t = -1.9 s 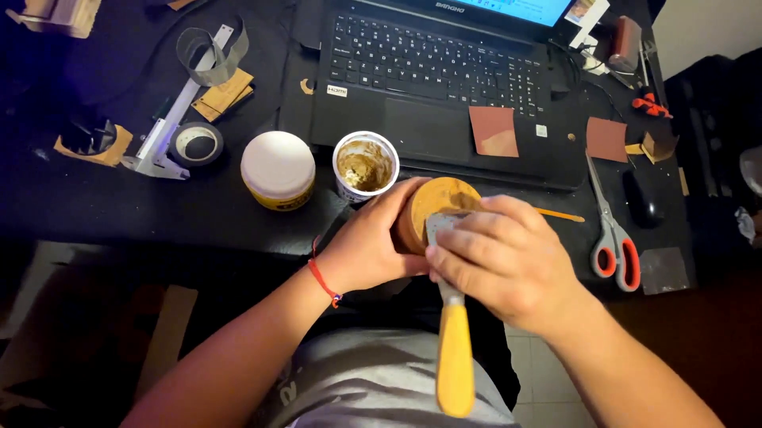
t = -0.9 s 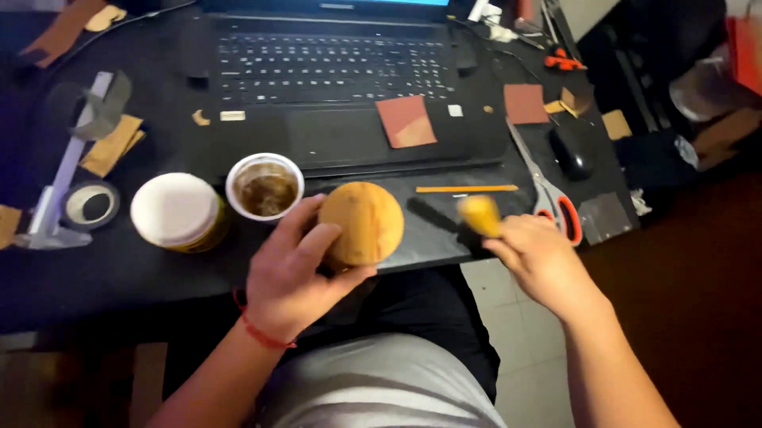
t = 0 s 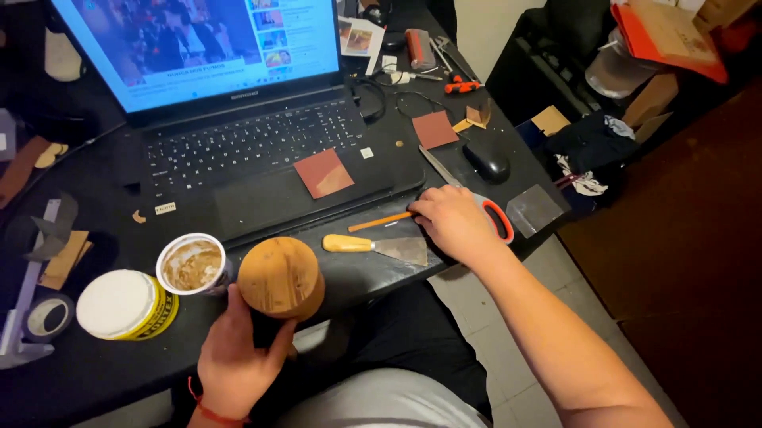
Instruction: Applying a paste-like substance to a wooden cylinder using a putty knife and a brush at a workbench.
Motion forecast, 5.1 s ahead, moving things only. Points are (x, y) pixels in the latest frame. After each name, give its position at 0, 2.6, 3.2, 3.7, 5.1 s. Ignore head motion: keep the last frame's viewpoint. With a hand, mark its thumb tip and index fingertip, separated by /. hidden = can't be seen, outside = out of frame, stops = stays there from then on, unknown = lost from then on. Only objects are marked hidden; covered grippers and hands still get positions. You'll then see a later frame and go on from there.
thin orange brush: (395, 218) (439, 307) (430, 304) (414, 322) outside
white cup of brown paste: (194, 265) (194, 265) (194, 265) (200, 266) (207, 410)
right hand: (417, 216)/(410, 211) (446, 287)/(456, 274) (416, 267)/(414, 261) (441, 301)/(416, 283) (291, 417)/(267, 401)

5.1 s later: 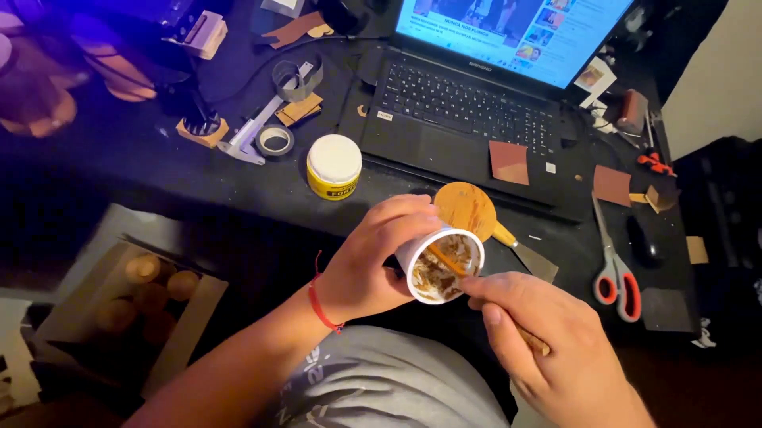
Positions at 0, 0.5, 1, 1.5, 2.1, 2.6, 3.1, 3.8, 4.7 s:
thin orange brush: (482, 291) (485, 303) (490, 290) (574, 289) (536, 279) (543, 285) (554, 281) (527, 272) (522, 232)
white cup of brown paste: (441, 264) (442, 276) (445, 268) (426, 227) (415, 173) (419, 167) stops
left hand: (442, 271)/(434, 227) (442, 280)/(432, 241) (443, 278)/(432, 233) (427, 243)/(411, 191) (420, 200)/(402, 154) (408, 236)/(381, 181) (461, 262)/(441, 188) (464, 261)/(449, 188) (462, 261)/(449, 189)
right hand: (493, 310)/(467, 289) (494, 311)/(470, 300) (512, 288)/(474, 285) (623, 309)/(587, 290) (573, 306)/(552, 286) (569, 311)/(560, 292) (579, 306)/(570, 294) (551, 294)/(534, 264) (548, 258)/(529, 223)

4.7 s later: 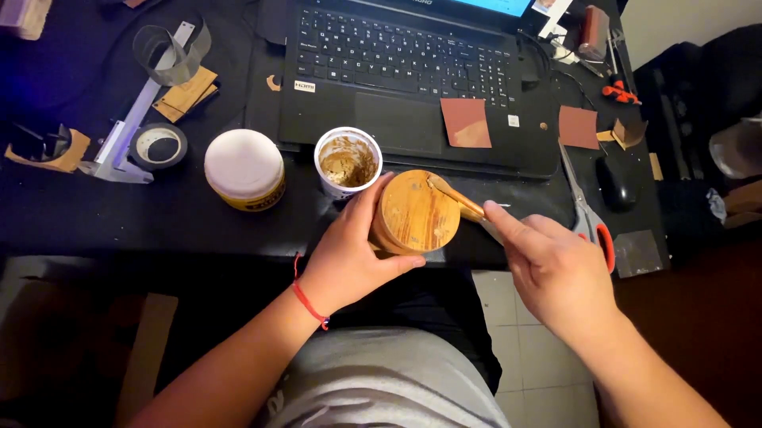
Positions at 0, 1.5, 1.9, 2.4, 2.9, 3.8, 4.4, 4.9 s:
thin orange brush: (485, 215) (496, 215) (495, 233) (473, 243) (465, 235) (553, 203) (545, 207) (540, 205)
wooden cylinder: (417, 214) (417, 214) (416, 213) (414, 214) (414, 213) (417, 213) (433, 224) (428, 225)
left hand: (421, 265)/(393, 177) (420, 264)/(393, 177) (419, 264)/(393, 176) (419, 264)/(392, 176) (419, 264)/(392, 175) (420, 264)/(394, 178) (439, 275)/(409, 170) (441, 274)/(413, 174)
right hand: (517, 241)/(492, 205) (526, 237)/(501, 210) (506, 229)/(477, 229) (489, 246)/(455, 244) (490, 250)/(472, 228) (558, 223)/(549, 202) (509, 215)/(508, 198) (484, 213)/(488, 194)

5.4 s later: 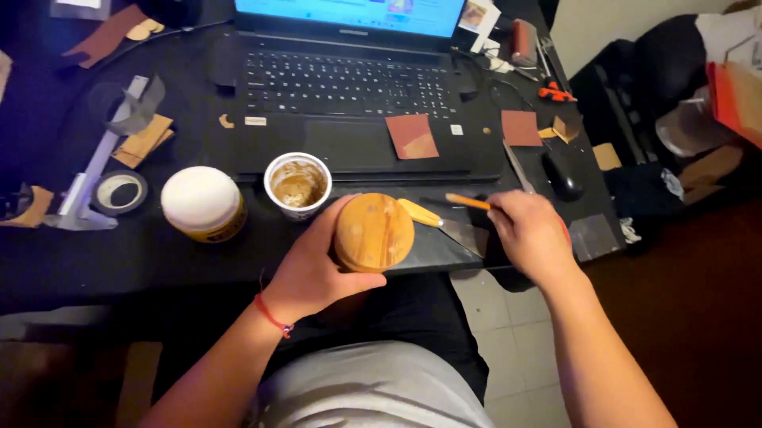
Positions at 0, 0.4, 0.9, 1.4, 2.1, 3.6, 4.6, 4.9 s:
thin orange brush: (492, 208) (449, 263) (448, 254) (445, 262) (447, 264) (441, 241) (459, 203) (483, 197)
right hand: (490, 212)/(486, 205) (470, 272)/(443, 254) (477, 268)/(443, 241) (473, 274)/(445, 249) (455, 267)/(441, 262) (468, 235)/(442, 231) (463, 201)/(476, 207) (486, 201)/(485, 198)

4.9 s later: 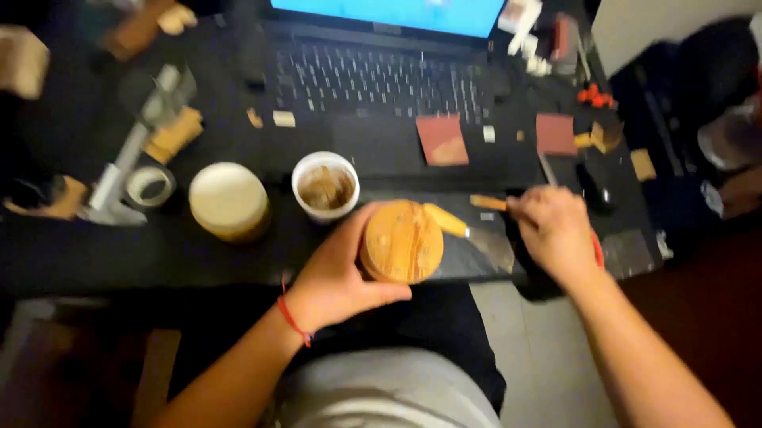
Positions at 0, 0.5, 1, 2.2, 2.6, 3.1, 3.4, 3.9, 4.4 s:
putty knife with wooden handle: (469, 233) (469, 233) (531, 206) (484, 251) (497, 267) (502, 241) (526, 265) (452, 353) (474, 359)
right hand: (515, 210)/(513, 207) (468, 228)/(473, 205) (529, 229)/(526, 225) (452, 253)/(438, 247) (459, 263)/(445, 258) (461, 260)/(452, 254) (465, 262)/(467, 254) (435, 303)/(437, 303) (445, 311)/(452, 314)

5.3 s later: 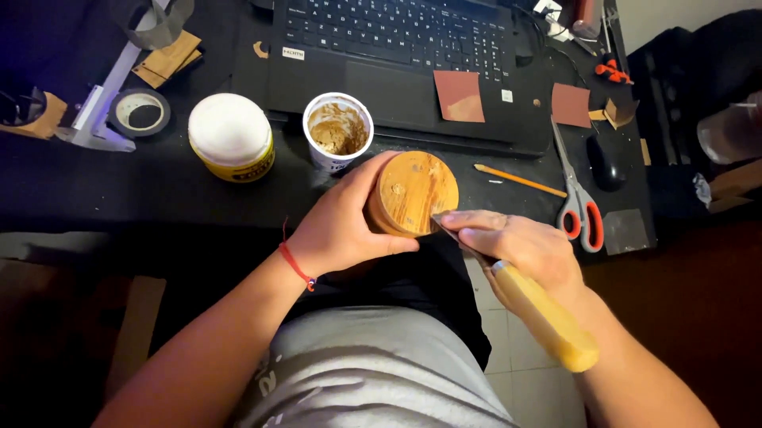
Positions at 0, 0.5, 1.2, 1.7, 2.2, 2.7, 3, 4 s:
putty knife with wooden handle: (505, 275) (539, 201) (513, 208) (514, 163) (538, 157) (506, 170) (502, 187) (491, 125)
right hand: (483, 253)/(465, 244) (488, 205)/(485, 203) (468, 221)/(451, 219) (469, 192)/(459, 192) (477, 194)/(472, 193) (464, 200)/(466, 203) (464, 210)/(460, 213) (456, 170)/(458, 178)

